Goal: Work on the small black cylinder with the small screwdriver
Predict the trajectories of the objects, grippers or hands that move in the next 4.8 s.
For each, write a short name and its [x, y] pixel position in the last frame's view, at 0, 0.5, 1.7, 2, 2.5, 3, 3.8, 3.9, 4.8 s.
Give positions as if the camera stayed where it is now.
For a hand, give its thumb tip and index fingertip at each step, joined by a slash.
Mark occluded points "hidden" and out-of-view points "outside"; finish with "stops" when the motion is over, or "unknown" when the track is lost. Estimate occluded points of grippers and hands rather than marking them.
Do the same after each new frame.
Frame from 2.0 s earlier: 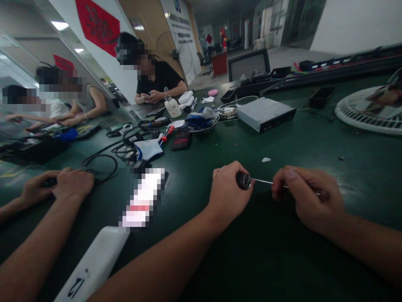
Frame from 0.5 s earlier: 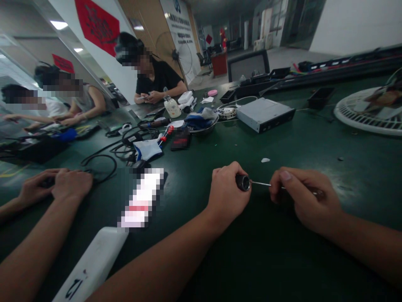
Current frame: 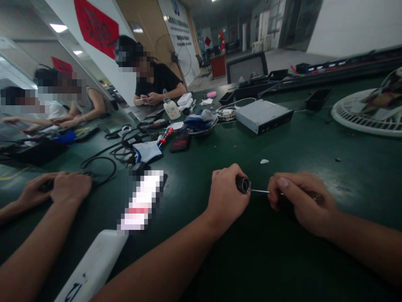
small screwdriver with amber handle: [286, 195] [284, 195] [289, 192] [293, 196] [291, 194] [290, 193] [287, 197] [287, 197] [292, 189]
left hand: [248, 182]/[246, 181] [249, 183]/[248, 181] [248, 184]/[248, 182] [249, 184]/[248, 182] [248, 184]/[247, 182] [247, 183]/[247, 181] [249, 183]/[247, 182] [248, 184]/[247, 182] [254, 184]/[256, 175]
right hand: [276, 180]/[275, 204] [277, 186]/[273, 207] [283, 181]/[279, 205] [291, 179]/[282, 205] [294, 178]/[283, 203] [291, 180]/[282, 204] [280, 184]/[274, 205] [282, 186]/[276, 208] [286, 171]/[283, 197]

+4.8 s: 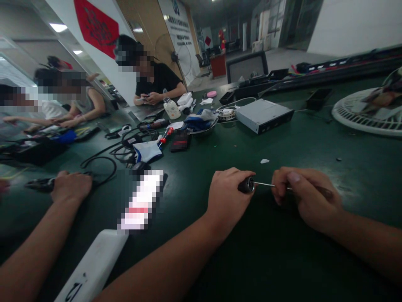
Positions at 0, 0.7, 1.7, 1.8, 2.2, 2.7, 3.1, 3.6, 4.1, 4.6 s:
small black cylinder: [244, 185] [243, 176] [243, 177] [241, 174] [243, 177] [246, 180] [247, 181] [247, 182] [234, 171] [237, 173]
small screwdriver with amber handle: [291, 189] [290, 183] [290, 175] [278, 171] [268, 176] [276, 168] [283, 169] [275, 165] [279, 177] [281, 175]
left hand: [254, 184]/[256, 175] [241, 181]/[245, 174] [241, 180]/[247, 172] [241, 178]/[245, 172] [244, 181]/[246, 174] [253, 181]/[255, 172] [256, 183]/[258, 174] [250, 183]/[258, 176] [239, 175]/[238, 166] [241, 177]/[242, 169]
right hand: [286, 171]/[283, 197] [280, 164]/[281, 191] [279, 165]/[278, 183] [266, 167]/[265, 173] [260, 186]/[258, 184] [260, 180]/[267, 180] [261, 178]/[273, 179] [256, 177]/[264, 173] [304, 160]/[267, 180] [288, 159]/[268, 178]

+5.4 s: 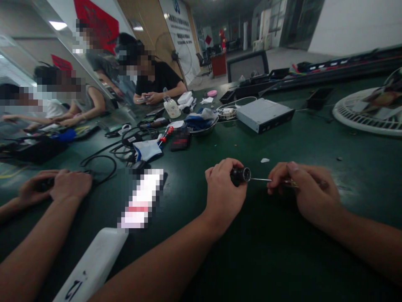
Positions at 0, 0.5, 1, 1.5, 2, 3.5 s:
small screwdriver with amber handle: [287, 182] [285, 181] [283, 178] [287, 183] [281, 173] [278, 167]
small round metal disc: hidden hidden hidden [253, 180] [259, 205] [252, 178]
left hand: [242, 178]/[243, 172] [241, 179]/[244, 172] [239, 180]/[244, 174] [240, 180]/[246, 175] [237, 173]/[237, 165] [249, 183]/[249, 173]
right hand: [284, 163]/[272, 187] [277, 165]/[268, 186] [276, 162]/[267, 183] [280, 162]/[273, 189] [264, 176]/[258, 175] [257, 185]/[273, 179]

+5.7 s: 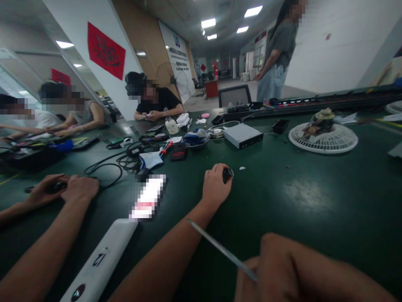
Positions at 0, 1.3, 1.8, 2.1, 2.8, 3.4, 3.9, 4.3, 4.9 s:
small black cylinder: [226, 174] [231, 187] [231, 187] [232, 187] [231, 187] [230, 188] [231, 190] [232, 189] [237, 192]
small screwdriver with amber handle: hidden [263, 179] [262, 176] [262, 179] [261, 180] [262, 180] [267, 182] [264, 187] [267, 186]
left hand: [228, 176]/[228, 170] [236, 193]/[234, 182] [237, 192]/[234, 183] [238, 193]/[235, 183] [237, 192]/[235, 183] [234, 191]/[234, 184] [236, 193]/[235, 184] [238, 194]/[237, 185] [241, 199]/[241, 188]

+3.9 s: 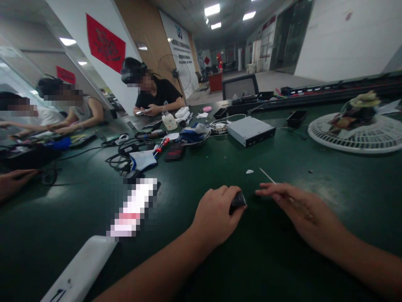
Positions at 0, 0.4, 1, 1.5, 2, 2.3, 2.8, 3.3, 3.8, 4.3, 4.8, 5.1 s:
small black cylinder: [236, 201] [238, 200] [244, 205] [251, 218] [255, 220] [252, 216] [248, 213] [236, 201] stops
small screwdriver with amber handle: [286, 195] [283, 202] [287, 201] [293, 201] [284, 207] [288, 204] [285, 208] [281, 207] [289, 217] [287, 217] [288, 218] [287, 214]
left hand: [243, 206]/[241, 194] [246, 208]/[244, 195] [251, 215]/[250, 199] [260, 230]/[259, 211] [263, 234]/[265, 212] [263, 233]/[261, 208] [254, 218]/[254, 206] [237, 205]/[239, 196] [239, 205]/[240, 198] stops
right hand: [273, 197]/[262, 192] [267, 213]/[278, 216] [267, 215]/[283, 212] [268, 217]/[288, 213] [268, 220]/[279, 219] [267, 218]/[283, 217] [274, 211]/[267, 209] [277, 208]/[265, 208] [275, 214]/[262, 216] [275, 215]/[263, 217] [276, 214]/[263, 217] [277, 209]/[266, 213]

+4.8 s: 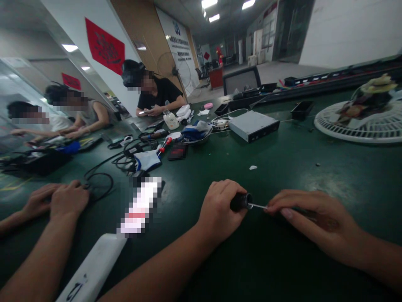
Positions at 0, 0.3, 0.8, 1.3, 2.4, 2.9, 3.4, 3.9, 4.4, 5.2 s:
right hand: [279, 211]/[266, 214] [280, 205]/[269, 210] [279, 206]/[267, 209] [280, 208]/[268, 211] [279, 214]/[271, 221] [279, 216]/[270, 223] [278, 216]/[269, 223] [277, 215]/[269, 223] [278, 213]/[273, 225] [278, 218]/[272, 226]

